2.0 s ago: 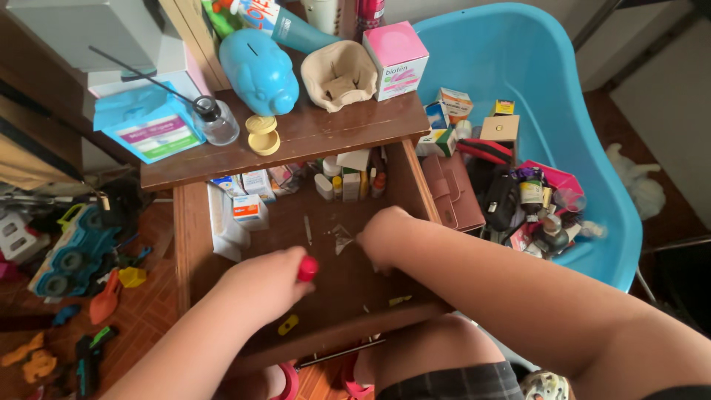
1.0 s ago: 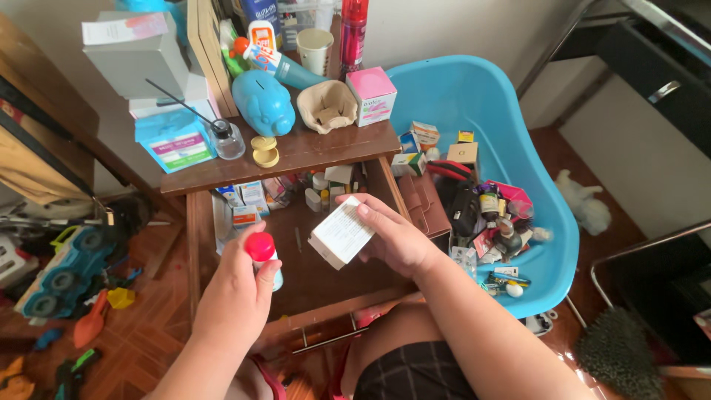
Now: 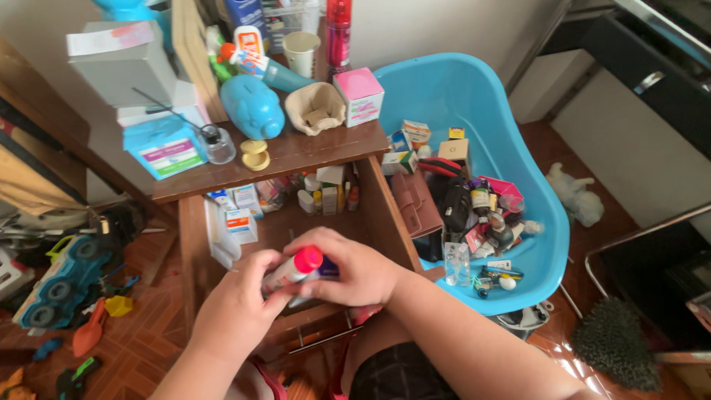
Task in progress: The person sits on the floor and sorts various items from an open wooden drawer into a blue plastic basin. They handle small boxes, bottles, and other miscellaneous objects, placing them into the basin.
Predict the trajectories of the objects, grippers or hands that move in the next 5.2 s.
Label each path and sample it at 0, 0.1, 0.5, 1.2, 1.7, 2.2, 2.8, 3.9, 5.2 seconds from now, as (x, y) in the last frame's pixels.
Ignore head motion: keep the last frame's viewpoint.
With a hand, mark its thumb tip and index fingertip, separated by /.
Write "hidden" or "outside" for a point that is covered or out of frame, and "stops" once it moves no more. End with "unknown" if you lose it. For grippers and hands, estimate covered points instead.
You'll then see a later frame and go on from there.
white bottle with red cap: (291, 270) (291, 273) (372, 173) (473, 172) (470, 173) (466, 173) (466, 173) (466, 173) hidden
small white and blue carton: (324, 269) (324, 269) (371, 200) hidden hidden (475, 158) stops
bundle of white packets: (223, 241) (223, 241) (223, 241) (223, 241) (223, 241) (223, 241) (217, 250) (232, 253) (302, 260)
left hand: (294, 289)/(276, 257) (296, 291)/(275, 257) (292, 279)/(262, 237) (287, 282)/(269, 247) (295, 276)/(285, 271) (282, 283)/(273, 286) (277, 290)/(279, 295) (271, 287)/(267, 297) (285, 270)/(253, 232)
right hand: (308, 292)/(290, 253) (303, 292)/(291, 258) (382, 197)/(389, 162) (478, 181)/(470, 161) (458, 160)/(455, 135) (263, 242)/(264, 232) (208, 239)/(258, 194) (264, 262)/(277, 252) (357, 303)/(315, 243)

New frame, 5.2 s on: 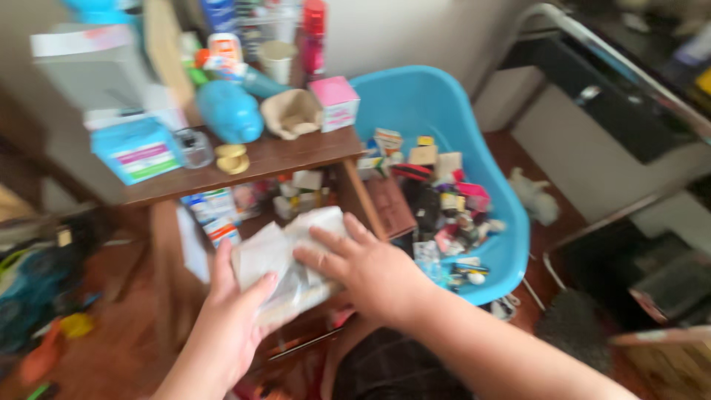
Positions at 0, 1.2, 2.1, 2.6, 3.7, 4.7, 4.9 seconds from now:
bundle of white packets: (287, 264) (454, 152) (432, 145) stops
white sheet of paper: (193, 244) (193, 244) (193, 244) (193, 244) (187, 268) (476, 136) (460, 191)
left hand: (269, 275)/(235, 240) (300, 344)/(285, 311) (289, 312)/(270, 311) (292, 316)/(278, 314) (290, 316)/(273, 317) (291, 311)/(276, 308) (296, 312)/(279, 309)
right hand: (341, 303)/(299, 246) (463, 155)/(459, 154) (201, 235)/(225, 207) (190, 243)/(226, 211) (178, 244)/(190, 254) (487, 160)/(474, 150) (480, 191)/(474, 186)

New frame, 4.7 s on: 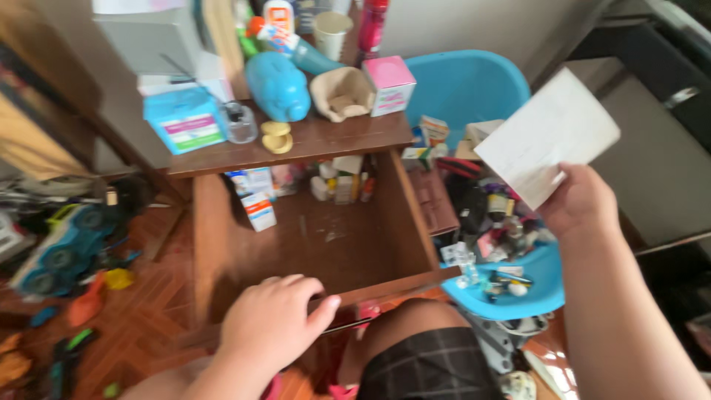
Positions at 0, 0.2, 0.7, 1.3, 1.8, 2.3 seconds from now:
white sheet of paper: (547, 138) (511, 195) (479, 199) stops
bunch of small medicine boxes: (254, 196) (254, 196) (254, 196) (248, 185) (240, 184) (247, 188)
left hand: (332, 301)/(315, 296) (336, 303)/(318, 297) (326, 304)/(309, 309) (300, 302)/(288, 305) (306, 301)/(295, 304) (304, 304)/(297, 301)
right hand: (556, 165)/(541, 153) (535, 198)/(528, 191) (463, 179)/(473, 155) (233, 206)/(280, 167) (229, 188)/(270, 168) (241, 198)/(270, 170)

